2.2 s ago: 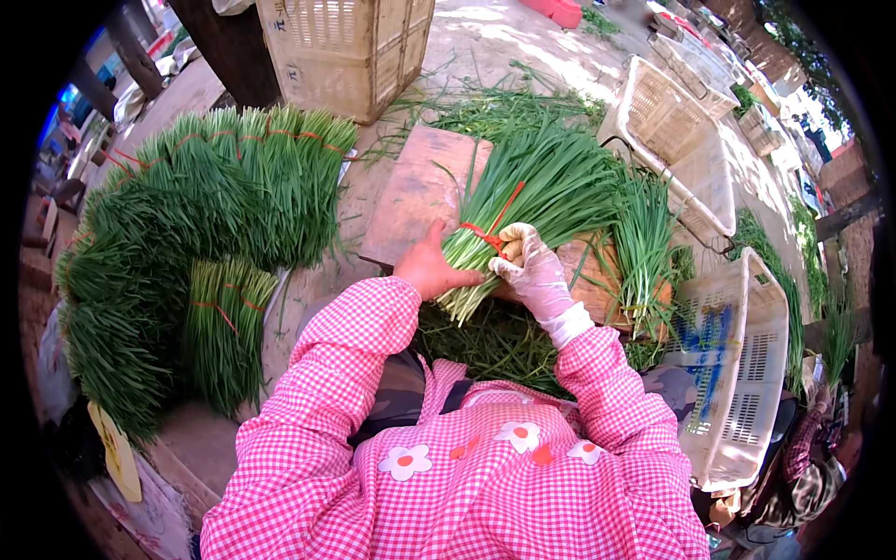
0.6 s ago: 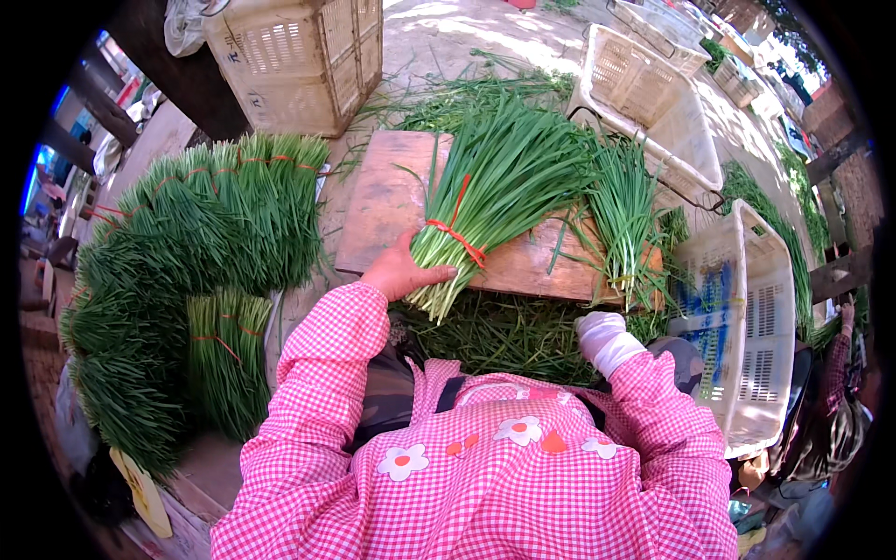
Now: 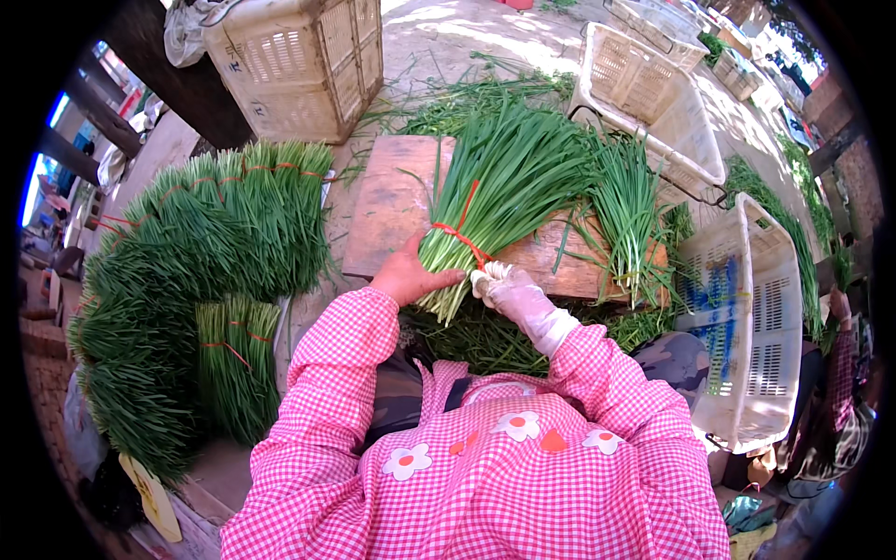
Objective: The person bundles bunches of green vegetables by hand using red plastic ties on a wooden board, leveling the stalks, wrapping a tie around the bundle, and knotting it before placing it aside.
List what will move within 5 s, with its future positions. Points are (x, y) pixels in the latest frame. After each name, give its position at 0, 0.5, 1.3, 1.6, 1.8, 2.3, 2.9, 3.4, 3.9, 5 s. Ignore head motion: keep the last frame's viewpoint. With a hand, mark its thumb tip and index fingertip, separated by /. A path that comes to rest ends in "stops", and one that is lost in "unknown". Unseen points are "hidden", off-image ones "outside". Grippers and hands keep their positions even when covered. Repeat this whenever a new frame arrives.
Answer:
bunch of green chives with red tie: (497, 196) (498, 195) (499, 191) (498, 191) (498, 190) (499, 190) (497, 191) (515, 181) (478, 203) (505, 103)
left hand: (462, 276)/(422, 233) (462, 279)/(424, 232) (465, 277)/(425, 233) (464, 275)/(424, 234) (461, 274)/(423, 233) (462, 273)/(425, 232) (461, 274)/(424, 231) (487, 270)/(446, 184) (453, 244)/(465, 251) (496, 195)/(484, 141)
right hand: (470, 284)/(473, 295) (472, 268)/(484, 277) (480, 272)/(489, 254) (476, 265)/(485, 260) (463, 339)/(467, 333) (478, 275)/(488, 289) (531, 375)/(532, 367) (514, 354)/(513, 346) (512, 292)/(489, 295) (509, 200)/(515, 150)

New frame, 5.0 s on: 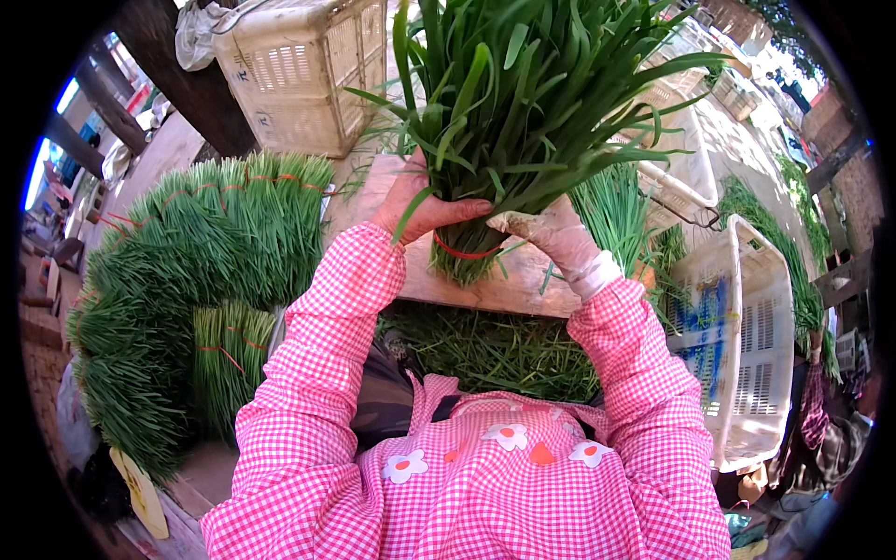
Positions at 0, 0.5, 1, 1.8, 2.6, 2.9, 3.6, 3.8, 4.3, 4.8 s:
bunch of green chives with red tie: (497, 133) (445, 218) (402, 217) (436, 227) (426, 211) (422, 205) (423, 199) (424, 201) (433, 206) (439, 207)
left hand: (484, 222)/(476, 170) (401, 177)/(431, 180) (342, 186)/(381, 174) (373, 188)/(422, 175) unknown
right hand: (496, 228)/(506, 179) (495, 189)/(479, 193) (530, 337)/(524, 362) (522, 313)/(538, 255) (510, 314)/(525, 313) (507, 329)/(515, 327) (519, 319)/(519, 297) (514, 317)/(515, 290) (523, 301)/(523, 288) (526, 342)/(527, 323)

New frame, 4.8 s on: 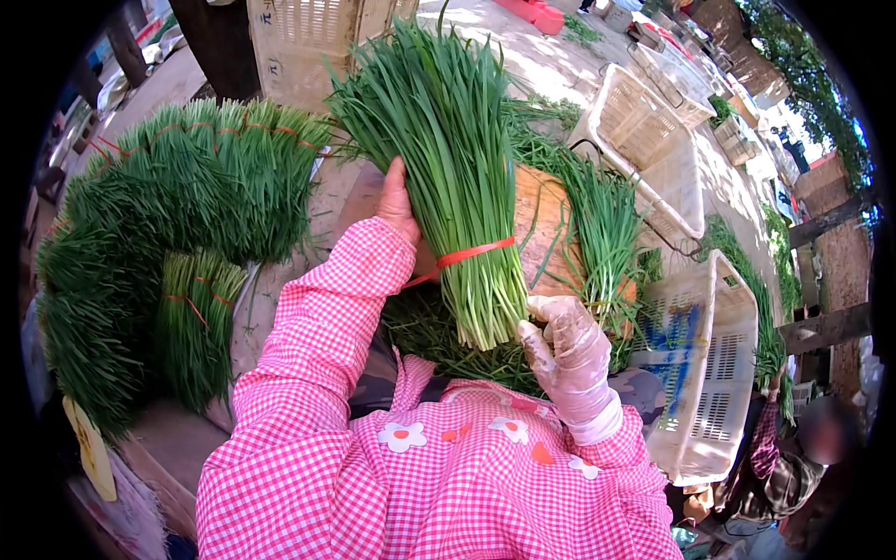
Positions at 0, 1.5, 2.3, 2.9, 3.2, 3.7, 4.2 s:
bunch of green chives with red tie: (451, 182) (504, 226) (453, 214) (456, 230) stops
left hand: (400, 152)/(435, 153) (464, 237)/(471, 206) (409, 246)/(440, 212) (390, 280)/(435, 240) (387, 278)/(430, 244) stops
right hand: (526, 327)/(532, 309) (547, 255)/(539, 247) (549, 344)/(536, 334) (555, 326)/(547, 323) (527, 316)/(526, 322) (564, 327)/(557, 332) (531, 322)/(526, 334)

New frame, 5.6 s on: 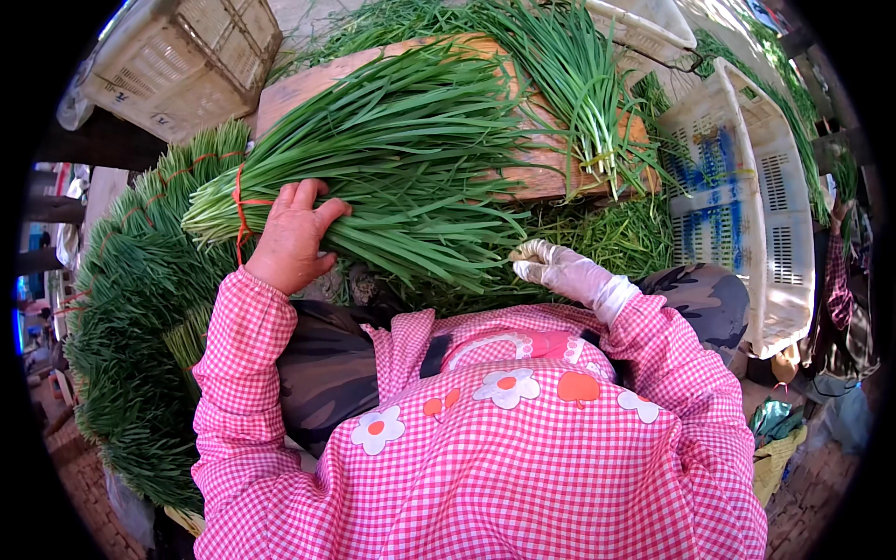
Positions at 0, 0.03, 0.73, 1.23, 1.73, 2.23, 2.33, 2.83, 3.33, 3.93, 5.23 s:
bunch of green chives with red tie: (367, 168) (368, 167) (368, 162) (363, 163) (364, 163) (364, 157) (361, 161) (360, 163) (363, 164) (354, 156) (365, 166)
left hand: (325, 252)/(344, 209) (324, 252)/(344, 209) (326, 255)/(343, 214) (327, 245)/(340, 203) (328, 240)/(339, 200) (331, 240)/(341, 198) (332, 243)/(341, 202) (324, 240)/(334, 204) (322, 247)/(335, 215) (337, 209)/(341, 182) (323, 259)/(328, 234)
right hand: (516, 273)/(513, 257) (511, 266)/(512, 251) (545, 237)/(544, 249) (549, 202)/(541, 216) (513, 239)/(509, 250) (465, 275)/(469, 276) (487, 280)/(491, 276) (541, 277)/(536, 271) (484, 241)/(478, 240) (517, 294)/(517, 287) (455, 249)/(452, 201)

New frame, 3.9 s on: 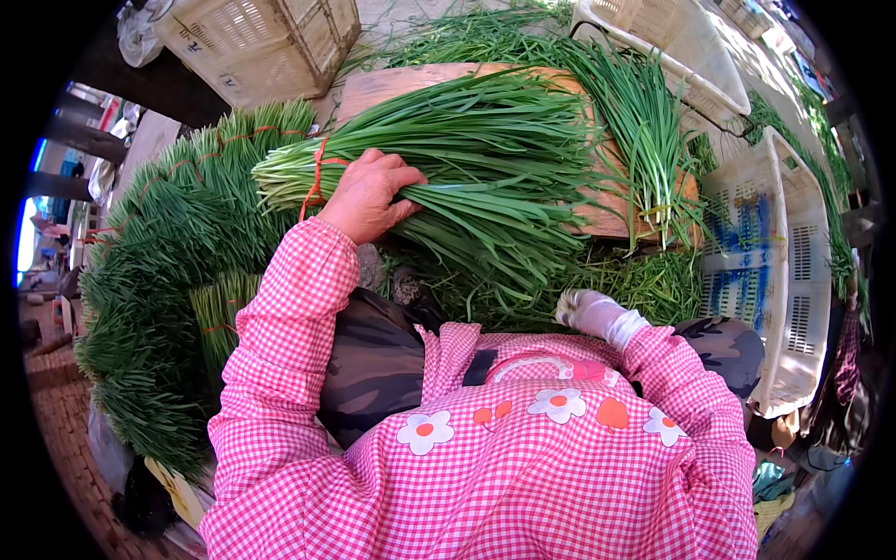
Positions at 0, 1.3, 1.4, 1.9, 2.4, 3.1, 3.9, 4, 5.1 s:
bunch of green chives with red tie: (437, 161) (445, 173) (444, 175) (440, 173) (435, 167) (435, 166) (435, 170) (438, 171) (453, 177)
left hand: (411, 208)/(420, 184) (387, 252)/(398, 230) (390, 254)/(405, 225) (409, 258)/(425, 198) (410, 262)/(427, 202) (412, 259)/(428, 201) (409, 261)/(424, 206) (407, 260)/(419, 209) (433, 255)/(448, 213)
right hand: (555, 322)/(556, 316) (516, 268)/(522, 223) (505, 278)/(507, 248) (512, 189)/(504, 182) (483, 176)/(494, 160) (475, 200)/(485, 186) (508, 268)/(516, 267) (534, 297)/(538, 286) (535, 319)/(529, 304)

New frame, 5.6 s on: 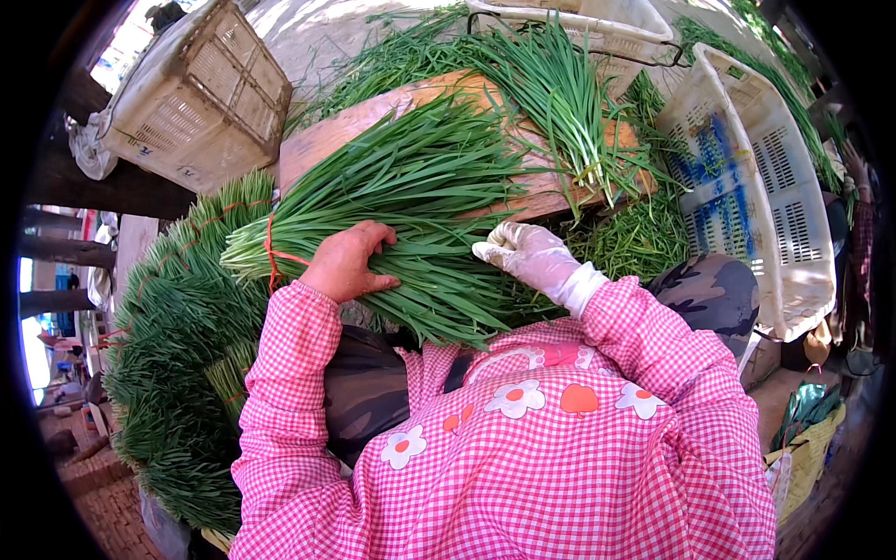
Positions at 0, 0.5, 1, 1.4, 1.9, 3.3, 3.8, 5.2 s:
bunch of green chives with red tie: (385, 210) (384, 218) (375, 218) (375, 215) (373, 215) (378, 219) (382, 221) (379, 228)
left hand: (390, 284)/(390, 242) (389, 287)/(397, 233) (390, 287)/(396, 231) (389, 284)/(397, 227) (394, 286)/(398, 226) (394, 305)/(396, 256) (413, 251)/(405, 225) (405, 276)/(400, 257)
right hand: (485, 254)/(497, 251) (536, 287)/(540, 292) (546, 267)/(546, 277) (488, 331)/(498, 329) (529, 319)/(537, 309) (463, 245)/(454, 192) (449, 311)/(436, 276) (481, 276)/(480, 279)

